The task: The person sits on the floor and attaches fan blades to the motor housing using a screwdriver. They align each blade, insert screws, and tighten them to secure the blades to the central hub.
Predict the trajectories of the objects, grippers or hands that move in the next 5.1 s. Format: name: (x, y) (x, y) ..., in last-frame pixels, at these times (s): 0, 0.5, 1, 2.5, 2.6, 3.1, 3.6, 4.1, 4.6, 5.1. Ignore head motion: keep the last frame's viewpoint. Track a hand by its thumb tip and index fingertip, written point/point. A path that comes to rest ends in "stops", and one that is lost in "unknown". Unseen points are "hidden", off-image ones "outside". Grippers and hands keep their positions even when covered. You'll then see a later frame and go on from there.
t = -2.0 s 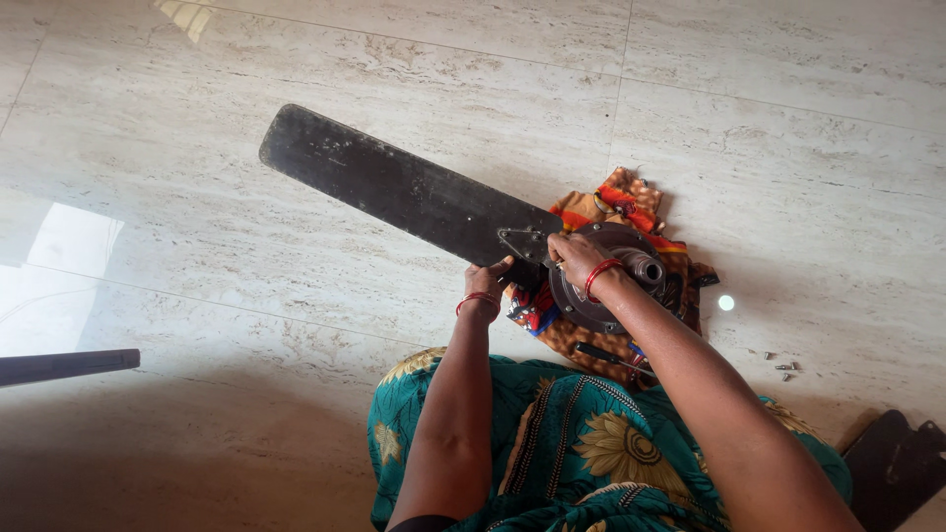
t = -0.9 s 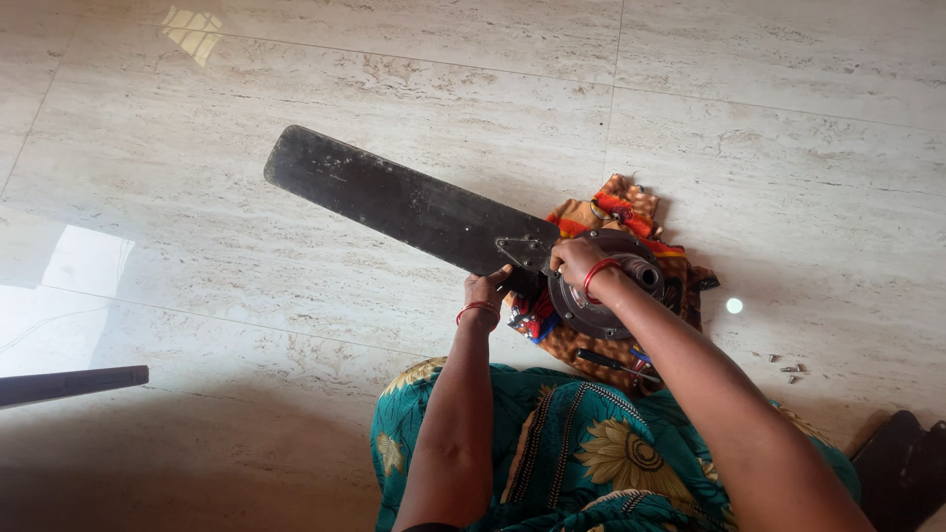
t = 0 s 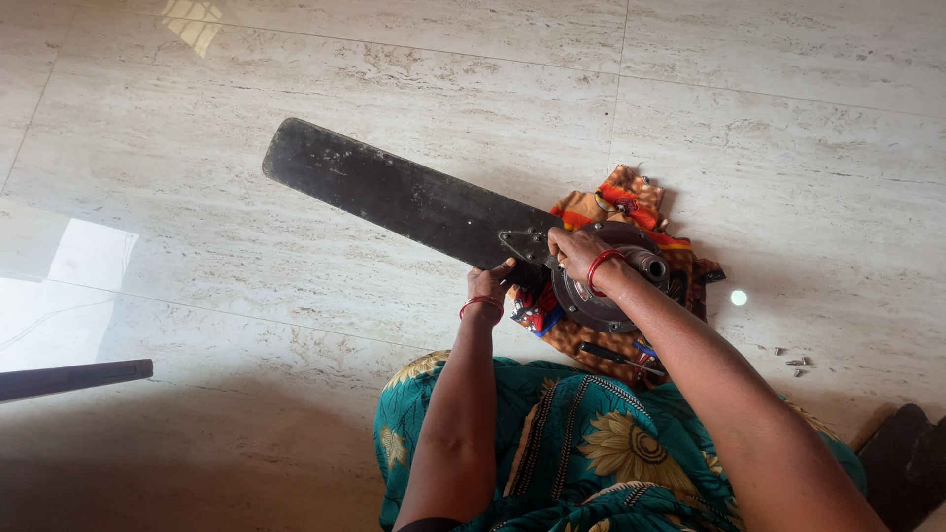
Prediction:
right hand: (565, 257)/(558, 248) (567, 255)/(559, 247) (563, 262)/(550, 256) (562, 266)/(566, 267) (562, 264)/(565, 268) (555, 267)/(561, 260) (559, 267)/(560, 262) (556, 267)/(562, 262) (553, 270)/(562, 255) (561, 269)/(559, 263)

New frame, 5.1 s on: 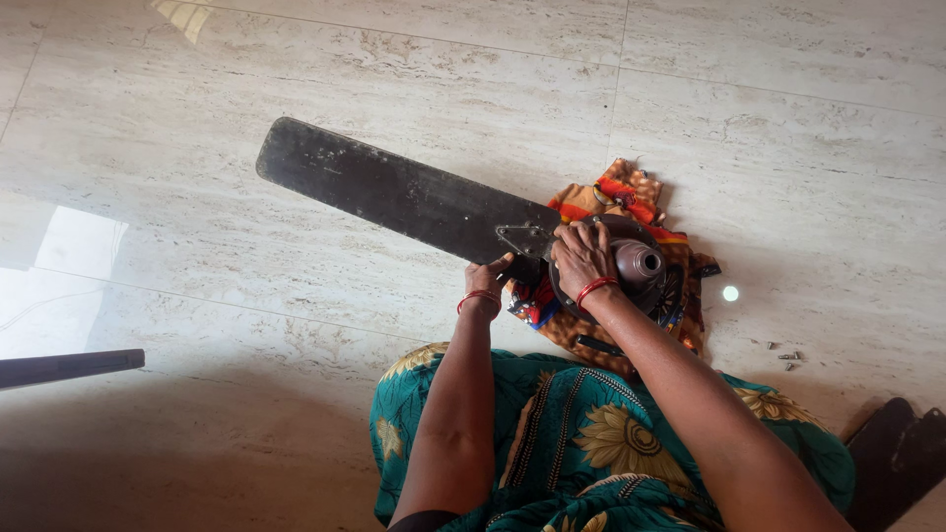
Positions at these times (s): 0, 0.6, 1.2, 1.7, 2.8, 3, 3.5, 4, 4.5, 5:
dark brown fan motor housing: (610, 267) (609, 269) (611, 268) (617, 269) (597, 253) stops
dark fan blade with chipped paint: (401, 195) (412, 207) (421, 217) (421, 223) (422, 204) (422, 204) (411, 206) stops
black-handled screwdriver: (603, 347) (603, 347) (603, 347) (603, 347) (596, 327) (594, 315) (594, 314) (565, 244) stops
left hand: (508, 256)/(500, 255) (507, 259)/(493, 264) (543, 276)/(526, 248) (552, 291)/(562, 223) (547, 294)/(545, 288) (547, 295)/(547, 291) (547, 262)/(539, 244) (540, 275)/(541, 245) (543, 280)/(541, 246) (546, 287)/(541, 246)
right hand: (561, 265)/(559, 258) (558, 259)/(559, 256) (557, 259)/(557, 256) (561, 261)/(562, 261) (600, 334)/(594, 320) (599, 328)/(591, 310) (595, 305)/(607, 279) (579, 241)/(577, 236) (572, 232)/(574, 226) (571, 235)/(570, 229)

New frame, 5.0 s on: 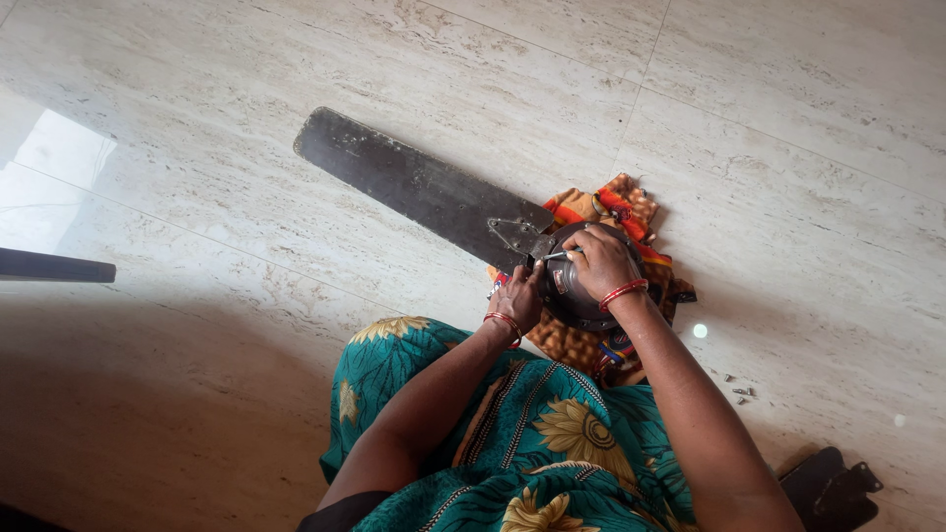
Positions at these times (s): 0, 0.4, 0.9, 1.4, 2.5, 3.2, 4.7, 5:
dark fan blade with chipped paint: (418, 186) (420, 188) (419, 188) (420, 188) (428, 196) (433, 197) stops
black-handled screwdriver: (568, 254) (552, 254) (543, 251) (545, 252) (557, 240) (560, 240) (555, 241) (551, 242)
left hand: (534, 300)/(537, 259) (534, 297)/(539, 260) (537, 299)/(540, 262) (539, 297)/(542, 264) (558, 260)/(554, 245) (555, 253)/(554, 238) (549, 259)/(547, 243) (547, 259)/(547, 245)
right hand: (571, 253)/(570, 248) (564, 254)/(559, 252) (547, 248)/(560, 242) (546, 250)/(566, 239) (545, 251)/(577, 251) (553, 248)/(565, 232) (543, 252)/(558, 235) (543, 250)/(560, 234)

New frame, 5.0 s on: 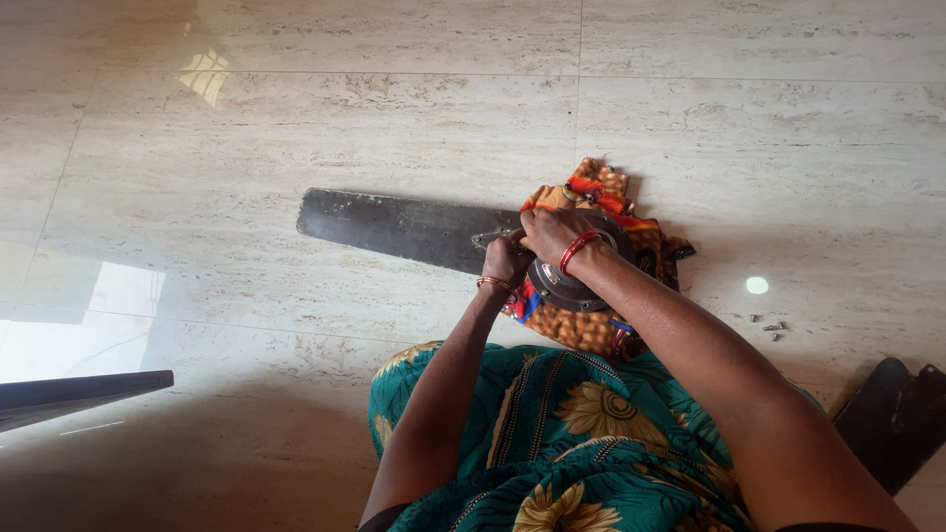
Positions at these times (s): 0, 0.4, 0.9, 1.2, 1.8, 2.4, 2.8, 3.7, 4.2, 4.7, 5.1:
black-handled screwdriver: (522, 235) (523, 233) (521, 232) (522, 236) (523, 234) (532, 241) (563, 219) (550, 229) (547, 229) (537, 227) (531, 220)
left hand: (535, 250)/(532, 237) (534, 248)/(530, 239) (534, 248)/(529, 239) (535, 250)/(530, 239) (533, 247)/(527, 242) (537, 261)/(532, 239) (559, 318)/(549, 280) (558, 326)/(551, 283) stops
right hand: (524, 244)/(537, 223) (534, 239)/(534, 229) (528, 235)/(532, 223) (536, 247)/(529, 225) (526, 241)/(535, 224) (539, 245)/(550, 235) (575, 217)/(577, 209) (564, 225)/(556, 218) (563, 227)/(555, 220) (547, 230)/(545, 231) (545, 220)/(543, 215)

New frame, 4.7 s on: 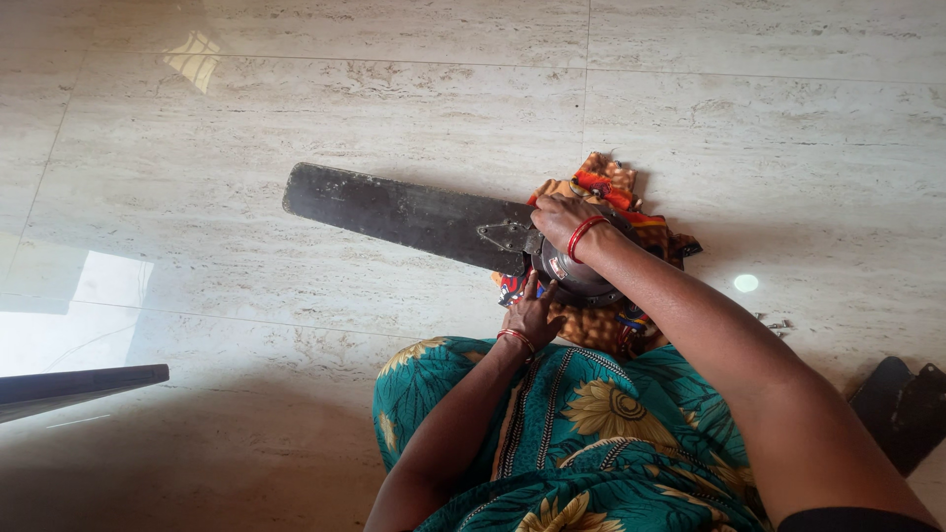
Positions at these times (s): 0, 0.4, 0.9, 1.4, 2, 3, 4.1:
black-handled screwdriver: (540, 220) (533, 213) (546, 217) (540, 220) (536, 219) (582, 203) (676, 257)
left hand: (562, 322)/(554, 279) (563, 322)/(553, 281) (564, 322)/(554, 281) (565, 323)/(554, 281) (566, 323)/(553, 282) (569, 323)/(560, 297) outside
right hand: (549, 224)/(547, 225) (548, 214)/(546, 209) (557, 223)/(555, 188) (549, 225)/(543, 195) (548, 221)/(547, 219) (590, 211)/(594, 206) (697, 268)/(695, 276)

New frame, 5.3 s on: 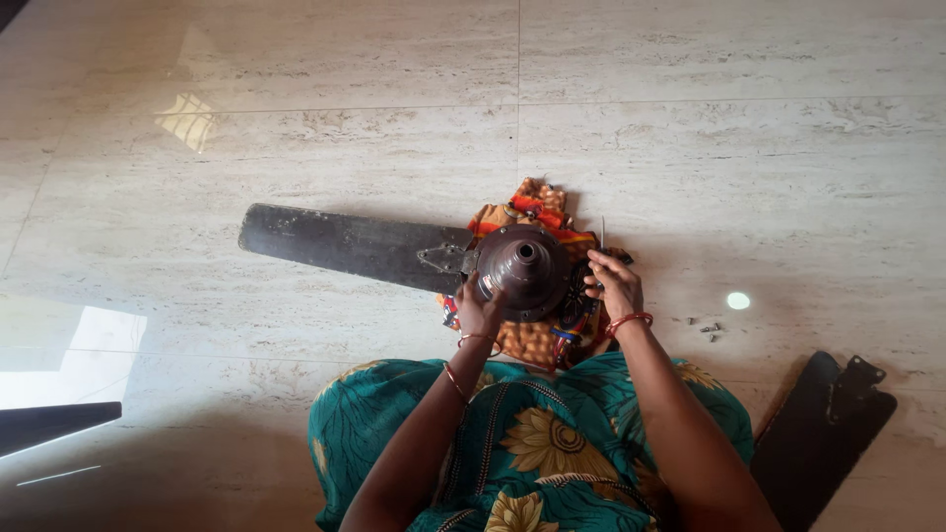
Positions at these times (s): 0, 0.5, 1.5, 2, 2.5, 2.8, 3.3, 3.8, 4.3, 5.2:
dark fan blade with chipped paint: (356, 247) (363, 235) (556, 128) (544, 131) (626, 149) (635, 143) (641, 129) stops
black-handled screwdriver: (603, 248) (532, 230) (593, 278) (582, 268) (587, 293) (586, 288) (723, 306) (859, 433) (867, 456) (583, 270)
dark fan blade with gold ornament: (820, 448) (820, 448) (820, 448) (820, 448) (820, 448) (820, 448) (820, 448) (828, 439) (825, 445) (499, 230)
left hand: (509, 287)/(476, 268) (524, 319)/(481, 281) (507, 318)/(490, 285) (518, 332)/(482, 291) (510, 327)/(485, 274) (508, 330)/(486, 279) (509, 328)/(482, 279) (509, 328)/(480, 279) (509, 327)/(484, 279) (376, 243)/(403, 140)
right hand: (595, 261)/(590, 250) (522, 218)/(511, 238) (575, 304)/(580, 297) (587, 299)/(578, 282) (586, 329)/(580, 294) (588, 318)/(585, 279) (719, 317)/(721, 300) (794, 411)/(869, 448) (802, 435)/(849, 485) (588, 240)/(588, 234)

